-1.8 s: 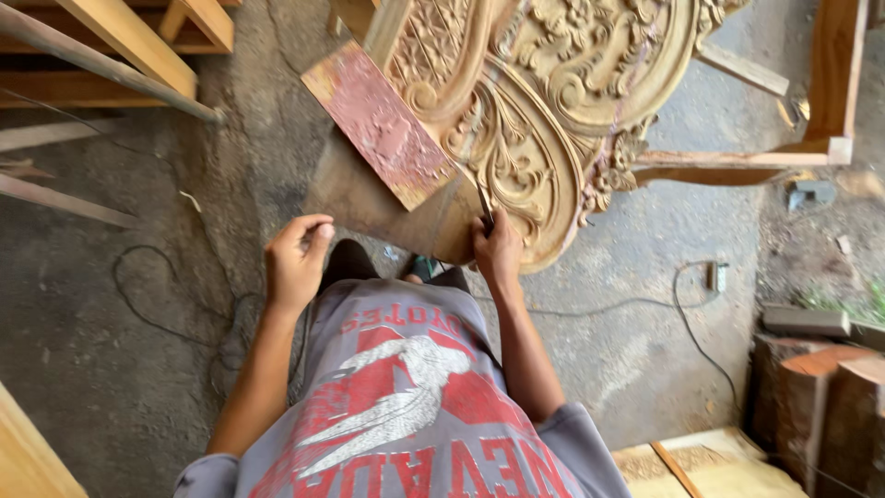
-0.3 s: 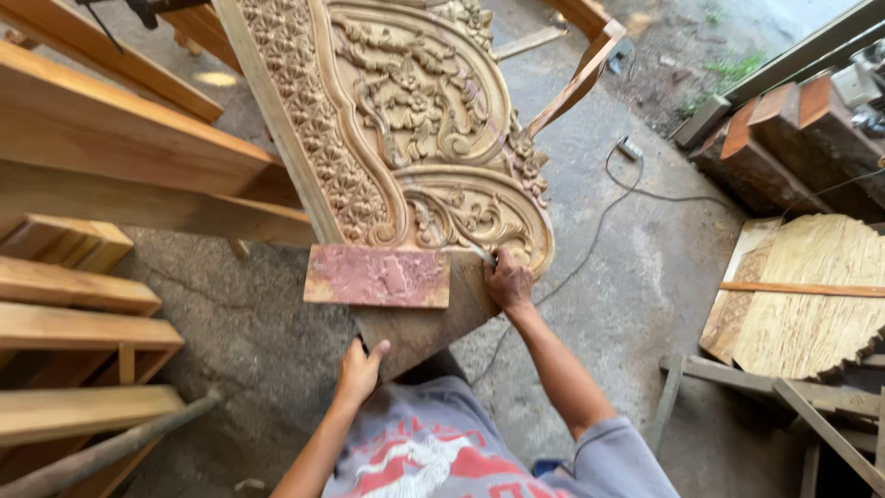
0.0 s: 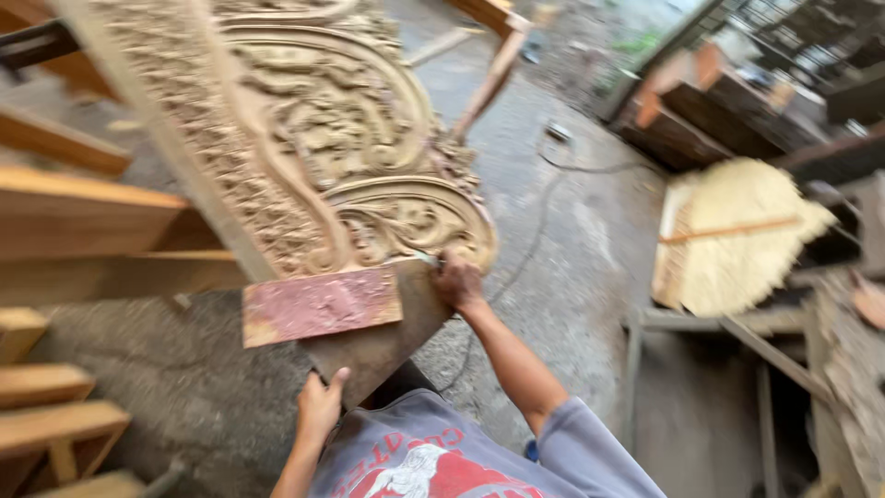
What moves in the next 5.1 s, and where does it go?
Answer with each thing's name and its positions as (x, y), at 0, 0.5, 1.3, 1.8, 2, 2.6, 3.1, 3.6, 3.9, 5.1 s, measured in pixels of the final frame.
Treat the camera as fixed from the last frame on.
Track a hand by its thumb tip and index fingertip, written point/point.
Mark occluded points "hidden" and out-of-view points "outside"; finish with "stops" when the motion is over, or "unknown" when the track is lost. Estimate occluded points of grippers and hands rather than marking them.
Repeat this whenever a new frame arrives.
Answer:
left hand: (346, 368)/(327, 374) (333, 360)/(318, 368) (342, 360)/(320, 380) (346, 355)/(329, 379) (366, 374)/(340, 383) (363, 374)/(338, 389) (372, 394)/(326, 387) (372, 408)/(364, 402) (362, 389)/(363, 393) (368, 376)/(371, 380)

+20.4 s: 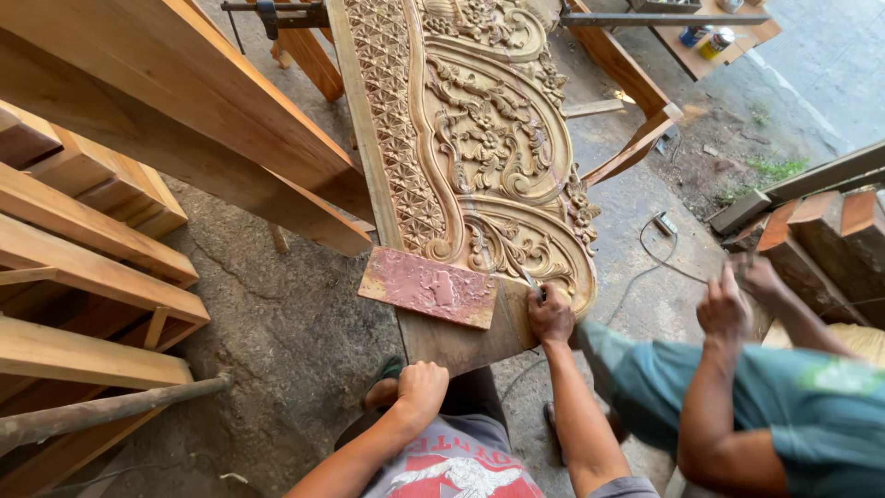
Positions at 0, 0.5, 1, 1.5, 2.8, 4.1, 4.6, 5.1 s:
small knife with dark handle: (535, 288) (552, 354) (539, 364) (533, 358) (512, 340) (594, 480) (588, 463) (577, 453)
left hand: (434, 379)/(434, 385) (425, 347)/(428, 335) (470, 314)/(505, 306) (455, 335)/(497, 295) (449, 376)/(449, 292) (461, 327)/(423, 289) (465, 354)/(446, 319) (466, 343)/(449, 313)
right hand: (534, 290)/(542, 289) (579, 338)/(539, 320) (534, 360)/(510, 339) (506, 352)/(506, 329) (482, 365)/(499, 304) (576, 464)/(582, 473) (573, 449)/(576, 454) (561, 442)/(565, 446)

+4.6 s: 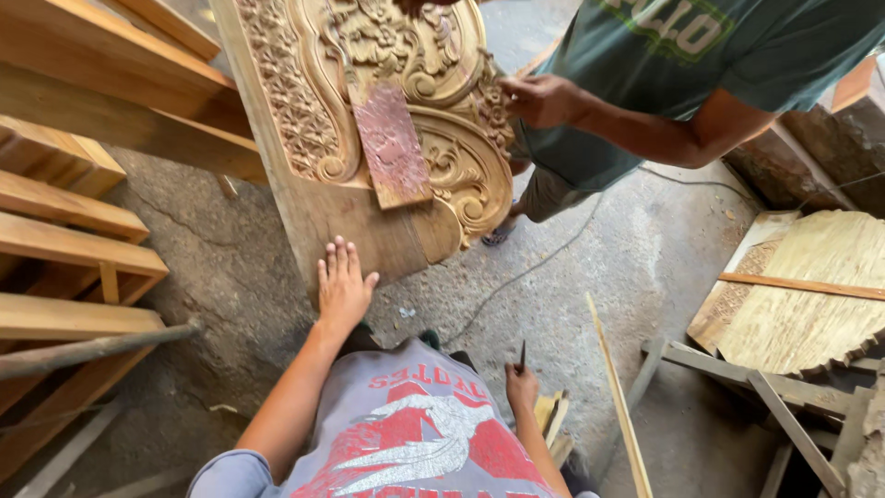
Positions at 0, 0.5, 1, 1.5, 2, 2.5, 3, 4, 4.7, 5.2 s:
small knife with dark handle: (521, 362) (512, 354) (492, 351) (455, 379) (446, 405) (449, 381) (470, 329) (459, 186) stops
left hand: (376, 275)/(349, 243) (369, 264)/(346, 236) (348, 233)/(340, 258) (363, 251)/(349, 267) (376, 270)/(365, 275) (371, 271)/(378, 262) (367, 274)/(370, 269) (367, 304)/(327, 256) (367, 305)/(326, 249) (364, 303)/(324, 243)
right hand: (505, 351)/(512, 355) (493, 346)/(502, 350) (474, 342)/(482, 348) (437, 359)/(446, 367) (427, 376)/(435, 386) (435, 367)/(444, 371) (452, 320)/(458, 317) (448, 204)/(458, 185) (453, 204)/(461, 178) (453, 201)/(462, 170)

